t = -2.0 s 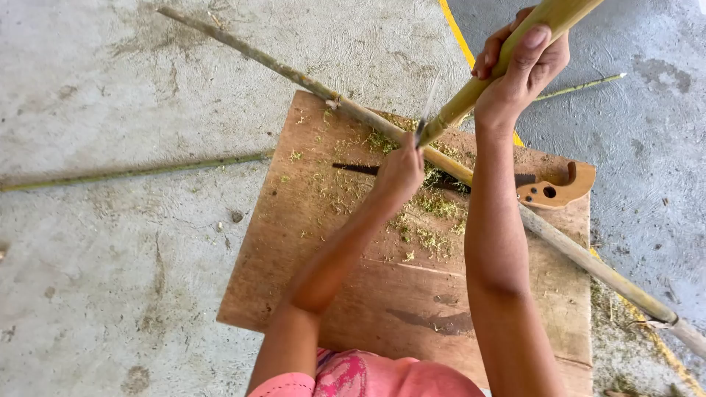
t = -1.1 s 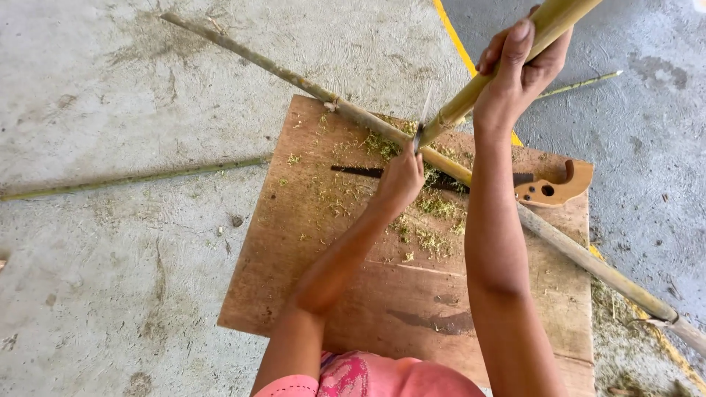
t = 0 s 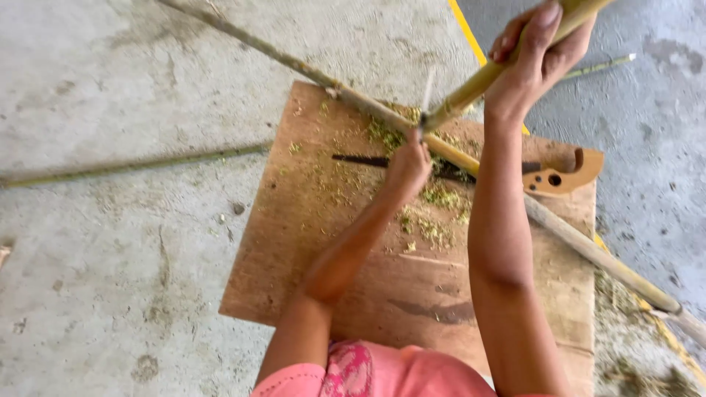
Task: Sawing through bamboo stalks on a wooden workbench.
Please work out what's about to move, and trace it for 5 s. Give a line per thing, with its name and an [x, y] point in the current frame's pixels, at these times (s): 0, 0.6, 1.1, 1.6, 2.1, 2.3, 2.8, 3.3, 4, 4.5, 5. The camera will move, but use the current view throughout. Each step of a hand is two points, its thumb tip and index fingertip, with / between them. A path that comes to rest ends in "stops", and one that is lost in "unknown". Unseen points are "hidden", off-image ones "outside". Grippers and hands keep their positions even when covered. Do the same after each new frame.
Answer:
thick scraped yellow-green bamboo stalk: [511, 55] [517, 64] [517, 61] [528, 62] [517, 65] [519, 68] [525, 58] [534, 62] [529, 69] [543, 70] [525, 67]
small thin-bladed knife: [424, 117] [416, 132] [413, 138] [425, 130] [420, 134] [419, 135] [418, 136] [427, 129] [421, 135] [420, 135] [429, 134]
left hand: [426, 149]/[417, 129] [415, 156]/[408, 150] [415, 159]/[405, 145] [429, 150]/[421, 130] [415, 158]/[408, 155] [412, 159]/[407, 156] [412, 160]/[407, 156] [428, 151]/[422, 147] [419, 156]/[412, 144] [418, 159]/[413, 156] [431, 157]/[423, 148]
right hand: [555, 21]/[541, 19] [553, 30]/[544, 20] [552, 24]/[537, 24] [571, 37]/[549, 24] [581, 37]/[555, 17] [578, 10]/outside outside [606, 8]/outside [601, 19]/outside [648, 3]/outside [580, 6]/outside

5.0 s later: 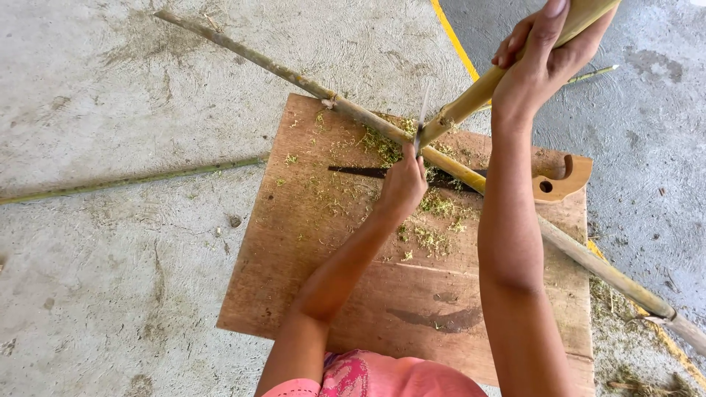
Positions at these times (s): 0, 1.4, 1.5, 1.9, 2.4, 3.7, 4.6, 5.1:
thick scraped yellow-green bamboo stalk: [510, 68] [539, 63] [541, 63] [545, 69] [534, 64] [492, 59] [488, 62] [507, 60]
small thin-bladed knife: [418, 136] [405, 141] [410, 142] [418, 135] [406, 142] [410, 142] stops
left hand: [421, 159]/[412, 149] [408, 163]/[399, 140] [412, 165]/[402, 147] [422, 155]/[415, 137] [406, 163]/[400, 146] [406, 166]/[403, 163] stops
right hand: [560, 9]/outside [593, 20]/[587, 16] [595, 24]/[590, 17] [565, 22]/outside [536, 23]/[565, 12] outside outside outside

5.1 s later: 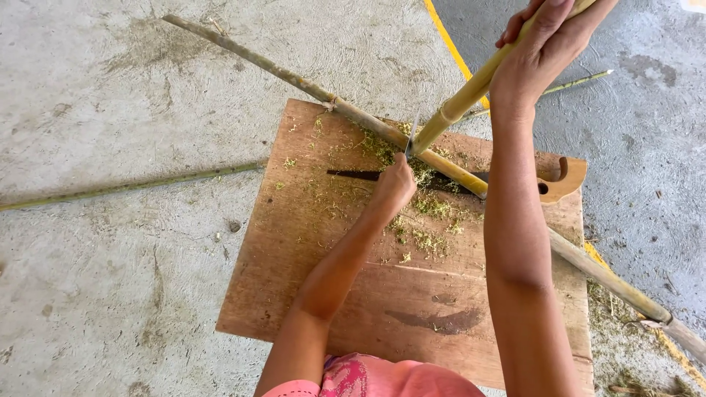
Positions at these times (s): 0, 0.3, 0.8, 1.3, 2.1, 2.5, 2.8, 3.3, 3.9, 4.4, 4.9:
thick scraped yellow-green bamboo stalk: [496, 66] [524, 72] [555, 92] [551, 85] [539, 77] [541, 72] [528, 80] [556, 76] [549, 79] stops
small thin-bladed knife: [409, 146] [418, 146] [407, 146] [406, 148] [415, 141] [414, 146] [418, 145] [420, 154] [416, 138] [427, 146] [422, 142]
left hand: [406, 169]/[399, 164] [415, 169]/[409, 155] [407, 169]/[401, 162] [404, 171]/[400, 168] [413, 164]/[407, 153] [411, 171]/[404, 163] [412, 176]/[408, 167] [413, 179]/[409, 168] [415, 163]/[409, 157] [424, 177]/[415, 154] [425, 166]/[415, 147]
right hand: [564, 6]/outside [593, 22]/outside [637, 58]/[646, 26] [613, 44]/[684, 31] [596, 32]/[668, 26] [580, 15]/outside [544, 29]/[557, 28] outside/[613, 5] [598, 10]/[599, 18] [594, 11]/[605, 12] [623, 41]/[643, 19]

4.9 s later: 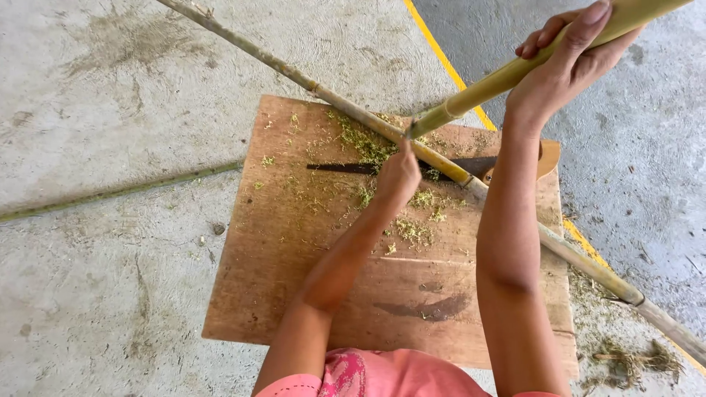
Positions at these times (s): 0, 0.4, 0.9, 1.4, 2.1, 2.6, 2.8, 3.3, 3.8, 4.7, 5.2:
thick scraped yellow-green bamboo stalk: [529, 66] [538, 65] [552, 87] [530, 102] [487, 126] [487, 126] [486, 125] [486, 124] [485, 123] [486, 128] [481, 141]
small thin-bladed knife: [407, 132] [408, 136] [401, 142] [331, 124] [350, 136] [331, 138] [350, 139] [332, 134] [349, 144] [331, 138] [349, 146]
left hand: [411, 156]/[401, 137] [409, 162]/[401, 155] [401, 162]/[395, 160] [336, 147]/[328, 146] [351, 160]/[345, 150] [333, 163]/[327, 156] [351, 166]/[341, 148] [332, 159]/[332, 154] [349, 165]/[338, 141] [328, 167]/[326, 158] [350, 170]/[342, 146]
right hand: [597, 22]/outside [599, 21]/[641, 2] [623, 43]/[696, 34] [586, 74]/[608, 61] [518, 106]/[551, 99] [519, 107]/[548, 104] [516, 107]/[551, 101] [518, 104]/[554, 102] [516, 103]/[553, 101] [530, 106]/[528, 111] [541, 123]/[539, 141]

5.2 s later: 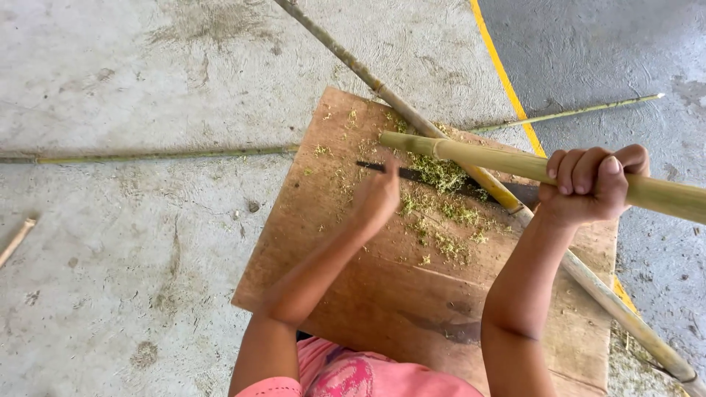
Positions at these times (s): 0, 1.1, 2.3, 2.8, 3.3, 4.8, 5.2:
small thin-bladed knife: [396, 152] [388, 154] [393, 154] [388, 148] [401, 151] [378, 142] [381, 151]
left hand: [393, 176]/[390, 151] [383, 176]/[381, 160] [381, 186]/[380, 175] [388, 170]/[382, 165] [394, 176]/[396, 159] [374, 175]/[366, 160] [375, 174]/[371, 159]
right hand: [613, 161]/[607, 179] [618, 166]/[617, 181] [614, 162]/[611, 175] [616, 162]/[609, 177] [621, 157]/[614, 175] [627, 155]/[629, 167] [601, 186]/[585, 192]

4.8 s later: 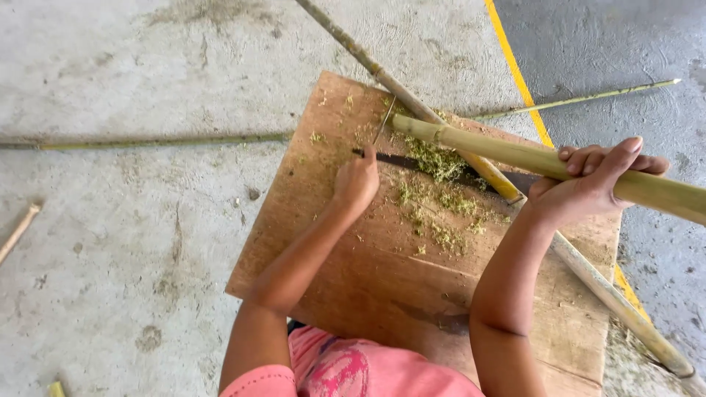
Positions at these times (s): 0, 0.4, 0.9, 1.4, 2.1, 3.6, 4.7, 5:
thick scraped yellow-green bamboo stalk: [547, 162] [538, 171] [541, 170] [524, 179] [521, 177] [532, 165] [525, 171] [529, 172]
small thin-bladed knife: [379, 131] [383, 140] [371, 147] [360, 130] [356, 133] [369, 123] [392, 143] [405, 139]
left hand: [375, 164]/[367, 150] [375, 163]/[372, 148] [361, 174]/[357, 167] [353, 162]/[347, 143] [351, 163]/[347, 149] [363, 154]/[361, 144] [382, 173]/[380, 156] [392, 169]/[386, 145]
right hand: [635, 147]/[637, 159] [606, 179]/[589, 184] [639, 175]/[623, 185] [606, 187]/[597, 199] [606, 183]/[594, 196] [616, 146]/[618, 158] [600, 158]/[604, 174] [601, 157]/[602, 177]

